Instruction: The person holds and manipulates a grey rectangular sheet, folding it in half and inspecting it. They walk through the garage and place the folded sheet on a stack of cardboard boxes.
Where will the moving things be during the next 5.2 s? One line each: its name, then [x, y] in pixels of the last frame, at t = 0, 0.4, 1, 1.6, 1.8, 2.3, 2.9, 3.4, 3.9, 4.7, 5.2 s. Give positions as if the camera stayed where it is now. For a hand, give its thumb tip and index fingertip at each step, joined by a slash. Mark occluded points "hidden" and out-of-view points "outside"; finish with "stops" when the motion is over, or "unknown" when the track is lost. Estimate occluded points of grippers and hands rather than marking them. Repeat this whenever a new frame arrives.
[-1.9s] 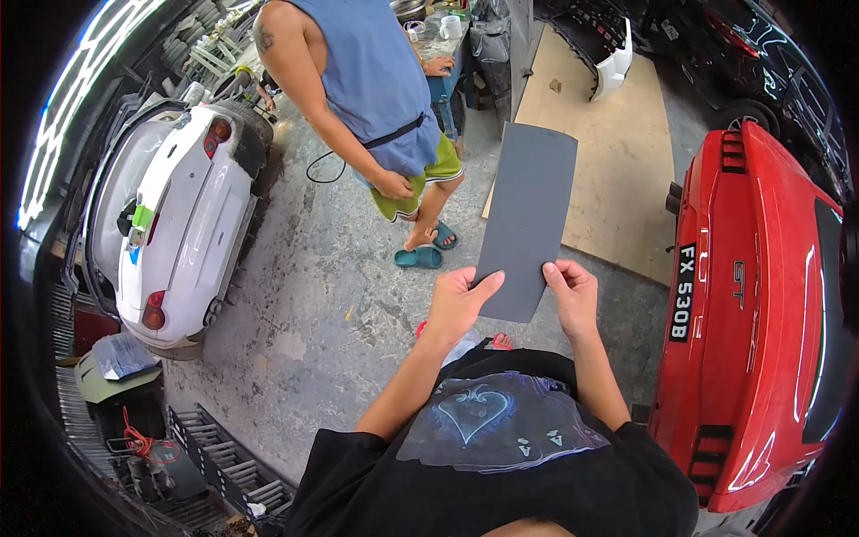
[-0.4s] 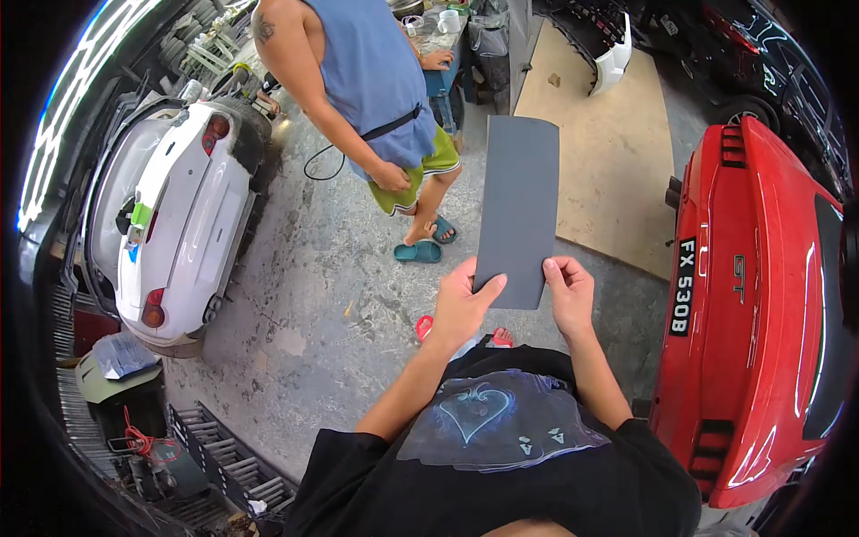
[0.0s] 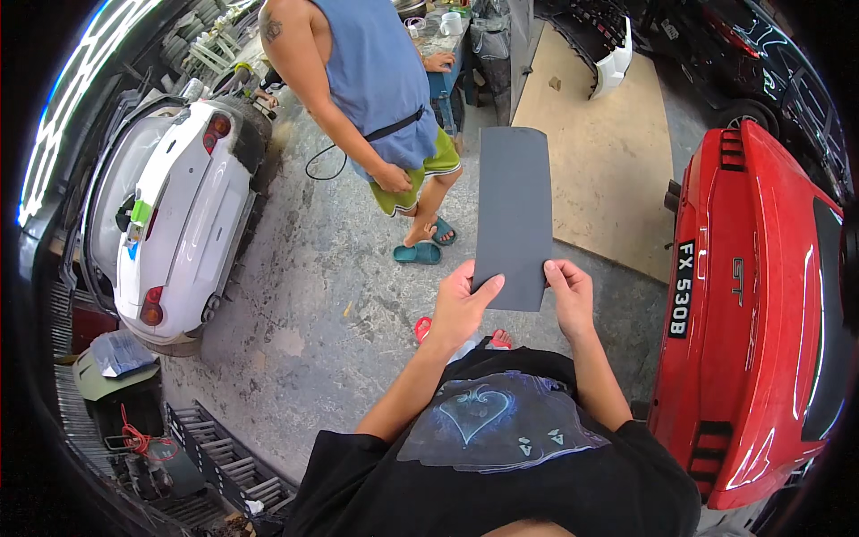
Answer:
grey rectangular sandpaper sheet: [514, 217] [517, 217] [513, 212] [514, 213] [514, 212] [516, 200] [513, 197] [439, 239] [342, 284] [232, 312] [188, 262]
left hand: [501, 277]/[504, 265] [506, 285]/[505, 265] [506, 287]/[504, 260] [507, 286]/[506, 260] [506, 285]/[505, 260] [501, 278]/[500, 260] [489, 275]/[489, 260] [436, 308]/[432, 291] [346, 352]/[342, 334] [236, 352]/[236, 345] [188, 282]/[190, 279]
right hand: [547, 265]/[540, 272] [548, 265]/[543, 277] [545, 267]/[539, 273] [545, 265]/[539, 272] [546, 265]/[541, 273] [541, 268]/[537, 273] [530, 277]/[530, 282] [473, 309]/[479, 314] [384, 346]/[390, 349] [266, 348]/[275, 357] [208, 277]/[216, 284]

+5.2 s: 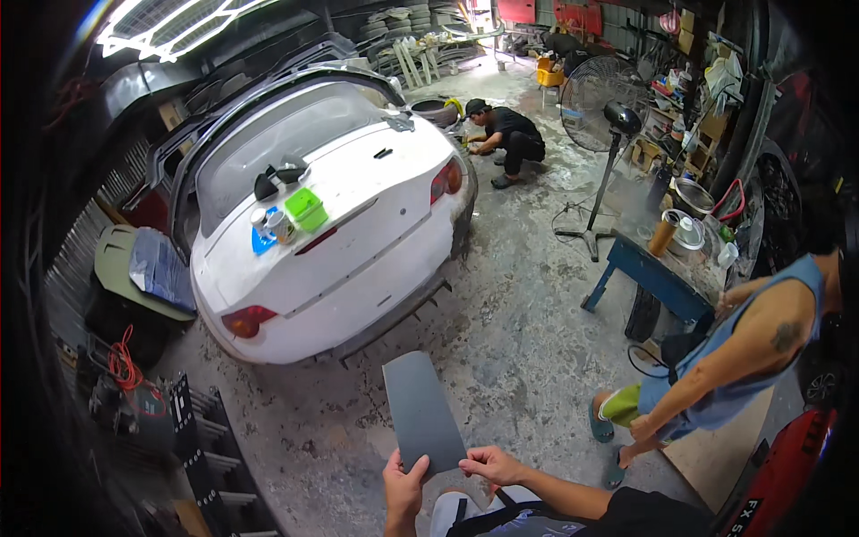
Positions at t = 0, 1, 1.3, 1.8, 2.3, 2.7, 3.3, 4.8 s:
grey rectangular sandpaper sheet: [421, 413] [457, 256] [461, 255] [456, 252] [446, 250] [448, 249] [437, 243] [430, 259]
left hand: [427, 458]/[421, 445] [421, 274]/[427, 275] [428, 269]/[430, 285] [428, 268]/[430, 288] [422, 271]/[424, 290] [418, 265]/[424, 287] [416, 264]/[422, 277] [425, 277]/[430, 297]
right hand: [462, 464]/[468, 475] [435, 294]/[438, 320] [440, 276]/[441, 296] [444, 271]/[440, 284] [432, 271]/[431, 287] [437, 271]/[433, 284] [427, 265]/[426, 285] [437, 272]/[433, 294]

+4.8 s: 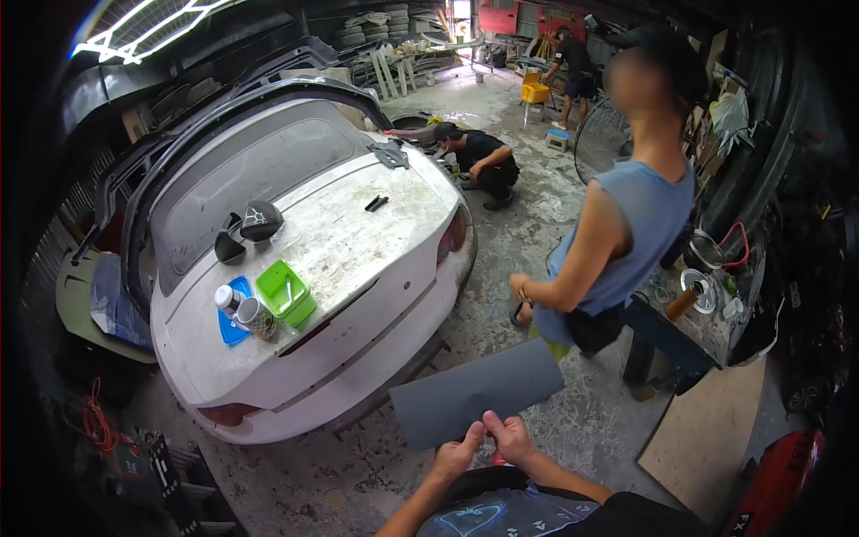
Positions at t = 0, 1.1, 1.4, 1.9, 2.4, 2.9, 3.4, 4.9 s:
grey rectangular sandpaper sheet: [476, 393] [456, 403] [452, 398] [426, 405] [409, 406] [389, 412] [411, 418] [460, 397]
left hand: [474, 420]/[481, 440] [490, 416]/[496, 434] [490, 415]/[496, 430] [487, 414]/[494, 423] [476, 410]/[482, 416] [449, 409]/[459, 423] [463, 419]/[472, 431] [474, 412]/[480, 436]
right hand: [489, 412]/[483, 435] [503, 413]/[495, 434] [508, 410]/[502, 429] [502, 410]/[497, 427] [492, 405]/[493, 420] [655, 473]/[663, 461] outside/[691, 532] [496, 411]/[493, 420]

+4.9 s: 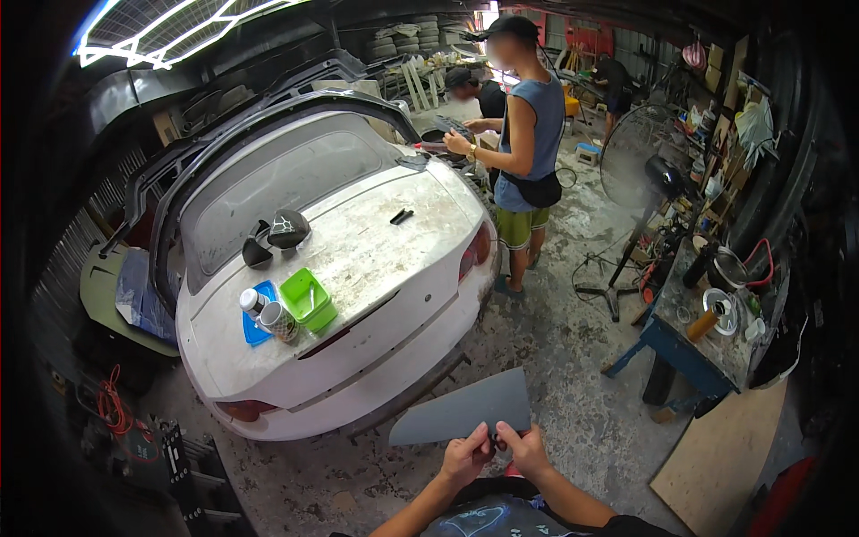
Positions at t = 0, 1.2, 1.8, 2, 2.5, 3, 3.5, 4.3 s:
grey rectangular sandpaper sheet: [466, 409] [483, 400] [482, 416] [502, 436] [616, 522] hidden hidden hidden
left hand: [478, 425]/[482, 449] [461, 421]/[468, 445] [422, 439]/[428, 461] [423, 445]/[430, 461] [544, 501]/[539, 526] unknown
right hand: [499, 426]/[496, 434] [491, 428]/[490, 423] [500, 444]/[499, 448] [498, 462]/[499, 460] outside unknown

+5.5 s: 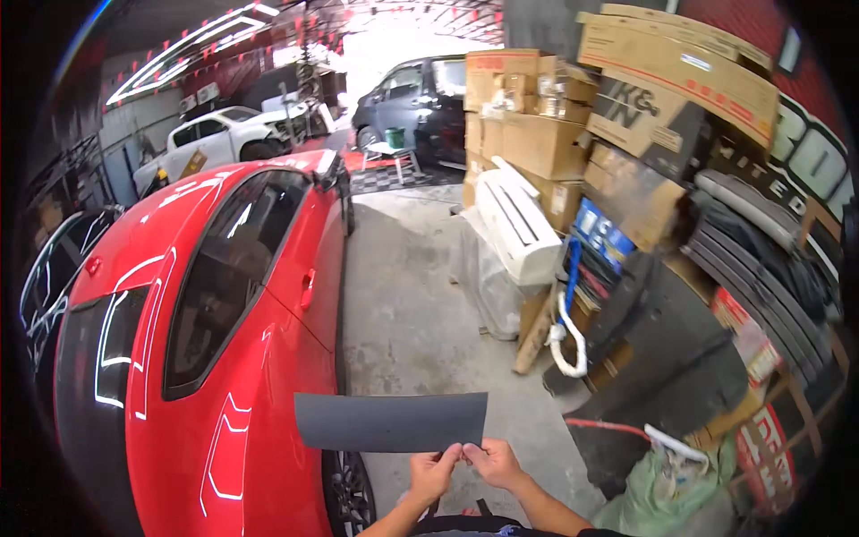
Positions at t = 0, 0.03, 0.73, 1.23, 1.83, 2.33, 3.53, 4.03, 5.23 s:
grey rectangular sandpaper sheet: [391, 422] [386, 411] [392, 242] [372, 191] [382, 156] [380, 143] [382, 125] [387, 126] [383, 133]
left hand: [458, 446]/[460, 450] [450, 434]/[453, 439] [405, 248]/[408, 256] [378, 195]/[380, 201] [380, 159]/[381, 163] [374, 146]/[374, 147] [371, 126]/[372, 130] [373, 124]/[375, 127] [382, 133]/[380, 135]
right hand: [468, 445]/[467, 451] [460, 431]/[459, 437] [420, 247]/[417, 251] [393, 196]/[393, 200] [395, 161]/[394, 163] [393, 148]/[392, 149] [394, 130]/[394, 133] [399, 134]/[398, 136] [384, 132]/[384, 129]

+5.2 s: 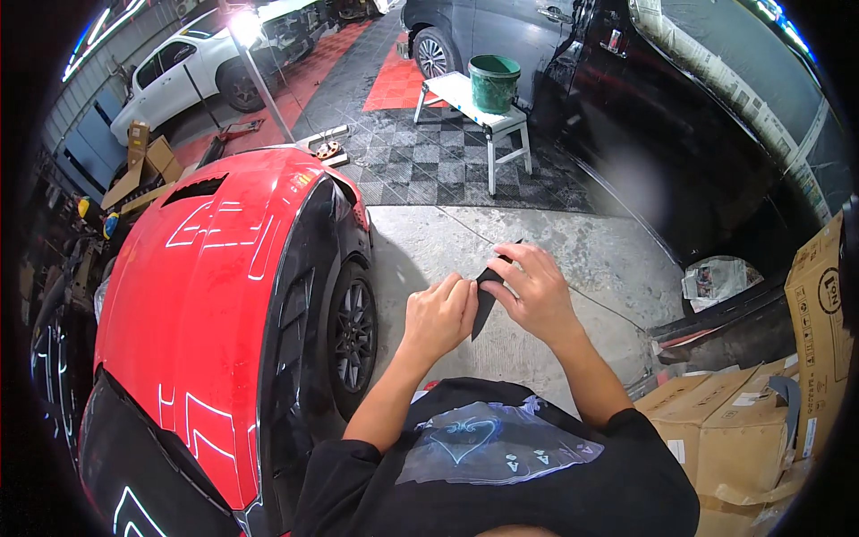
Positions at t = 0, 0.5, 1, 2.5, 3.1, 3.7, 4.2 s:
grey rectangular sandpaper sheet: [486, 295] [505, 298] [497, 324] [491, 327] [490, 341] [504, 357] [504, 360]
left hand: [476, 287]/[465, 297] [491, 283]/[481, 298] [505, 284]/[518, 253] [519, 237]/[510, 239] [511, 225]/[507, 226] [498, 254]/[493, 266] [502, 263]/[495, 273]
right hand: [491, 287]/[496, 264] [508, 282]/[516, 265] [528, 302]/[525, 290] [527, 243]/[524, 238] [524, 234]/[521, 229] [537, 262]/[538, 260] [542, 273]/[542, 269]

